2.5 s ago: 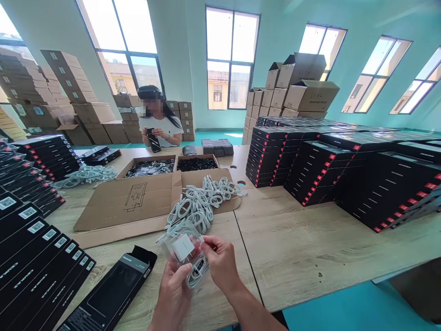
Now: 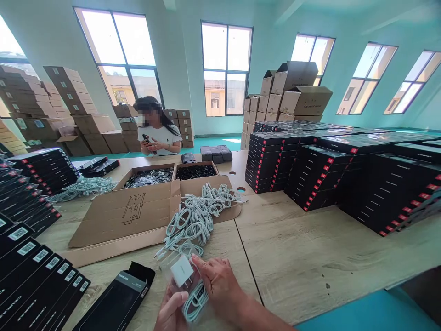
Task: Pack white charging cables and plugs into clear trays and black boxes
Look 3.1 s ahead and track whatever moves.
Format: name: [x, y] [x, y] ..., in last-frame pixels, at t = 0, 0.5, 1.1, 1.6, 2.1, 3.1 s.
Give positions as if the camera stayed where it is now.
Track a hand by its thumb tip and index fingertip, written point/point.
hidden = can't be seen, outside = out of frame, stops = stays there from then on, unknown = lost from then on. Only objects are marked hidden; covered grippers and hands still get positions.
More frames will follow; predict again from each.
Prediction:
clear plastic tray with white plug: [187, 282] [185, 283] [189, 290] [213, 272] [190, 248] [199, 248]
coiled white charging cable: [196, 302] [194, 301] [195, 310] [207, 291] [172, 265] [193, 267]
black retail box with window: [118, 300] [118, 300] [118, 300] [116, 307] [158, 293] [182, 280]
left hand: [188, 288]/[184, 261] [184, 289]/[183, 258] [186, 295]/[187, 258] [162, 275]/[150, 265] [161, 299]/[161, 269] [191, 289]/[173, 246]
right hand: [201, 273]/[190, 257] [205, 294]/[197, 264] [210, 264]/[205, 247] [230, 254]/[229, 244] [214, 246]/[216, 223] [211, 253]/[210, 220]

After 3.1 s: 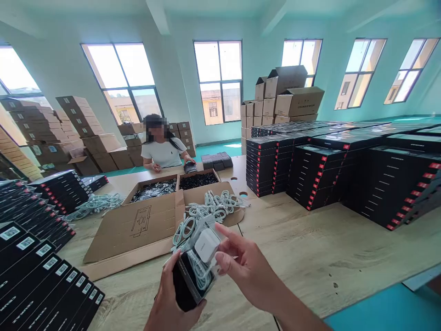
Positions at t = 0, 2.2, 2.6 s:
black retail box with window: [189, 283] [195, 303] [195, 294]
left hand: [199, 294]/[180, 253] [173, 303]/[182, 295] [182, 301]/[181, 275]
right hand: [213, 256]/[211, 226] [202, 293]/[194, 291] [209, 276]/[198, 272]

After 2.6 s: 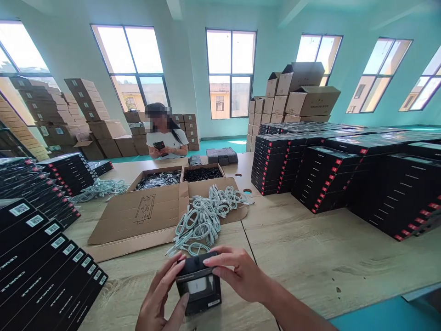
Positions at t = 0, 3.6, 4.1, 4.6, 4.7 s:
black retail box with window: [332, 154] [332, 154] [327, 148] [228, 237] [205, 256]

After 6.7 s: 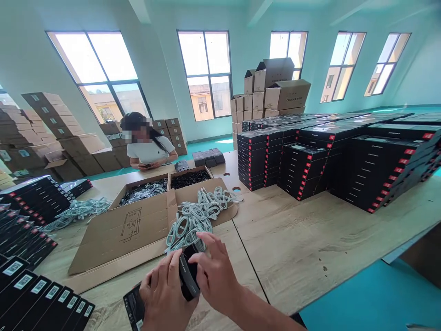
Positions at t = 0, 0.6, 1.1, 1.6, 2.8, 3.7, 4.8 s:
black retail box with window: [164, 290] [152, 295] [114, 318] stops
clear plastic tray with white plug: hidden [208, 249] [227, 250] stops
coiled white charging cable: hidden hidden hidden [205, 226] [209, 272] [195, 275] [186, 268]
left hand: [188, 275]/[181, 251] [162, 297]/[148, 268] [214, 302]/[214, 275] unknown
right hand: [199, 269]/[188, 255] [221, 236]/[223, 235] [221, 229]/[219, 226] [203, 222]/[201, 221] [203, 231]/[202, 261] [202, 253]/[189, 267] [211, 230]/[213, 238]

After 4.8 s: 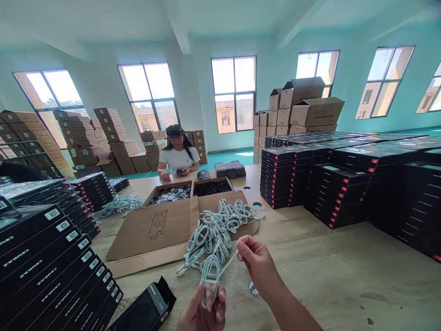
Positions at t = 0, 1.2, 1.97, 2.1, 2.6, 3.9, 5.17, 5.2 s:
clear plastic tray with white plug: [250, 274] [250, 274] [250, 274] [250, 274] [250, 274] [211, 279] stops
coiled white charging cable: [212, 275] [206, 272] [231, 283] [251, 275] [285, 269] [223, 296] stops
left hand: [203, 283]/[210, 304] [213, 275]/[214, 286] [234, 282]/[240, 291] [243, 287]/[243, 297] [244, 262]/[238, 266] [221, 286]/[217, 275] [215, 284]/[210, 262] [215, 284]/[209, 262]
right hand: [238, 242]/[238, 250] [212, 260]/[216, 267] [232, 247]/[226, 259] [253, 233]/[246, 259] [278, 246]/[280, 244] [225, 280]/[222, 262] [231, 269]/[234, 269] [231, 269]/[233, 269]

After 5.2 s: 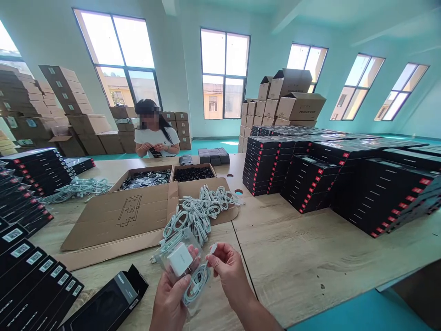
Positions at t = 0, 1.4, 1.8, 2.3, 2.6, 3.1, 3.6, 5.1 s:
black retail box with window: [107, 304] [107, 304] [107, 304] [107, 304] [107, 304] [107, 304] [133, 290] [145, 301]
clear plastic tray with white plug: [184, 270] [185, 274] [180, 274] [181, 279] [179, 280] [192, 289] [214, 273] [188, 255]
coiled white charging cable: [196, 283] [194, 295] [189, 294] [191, 298] [188, 298] [197, 315] [212, 295] [184, 282]
left hand: [189, 271]/[185, 249] [194, 274]/[188, 251] [186, 279]/[181, 249] [186, 282]/[180, 251] [179, 284]/[174, 251] [191, 294]/[193, 257] [142, 283]/[134, 268] [182, 279]/[171, 248]
right hand: [207, 256]/[209, 255] [199, 265]/[190, 255] [202, 285]/[186, 252] [197, 269]/[183, 255] [196, 261]/[187, 253] [206, 248]/[201, 236] [225, 242]/[222, 242] [205, 233]/[194, 227]

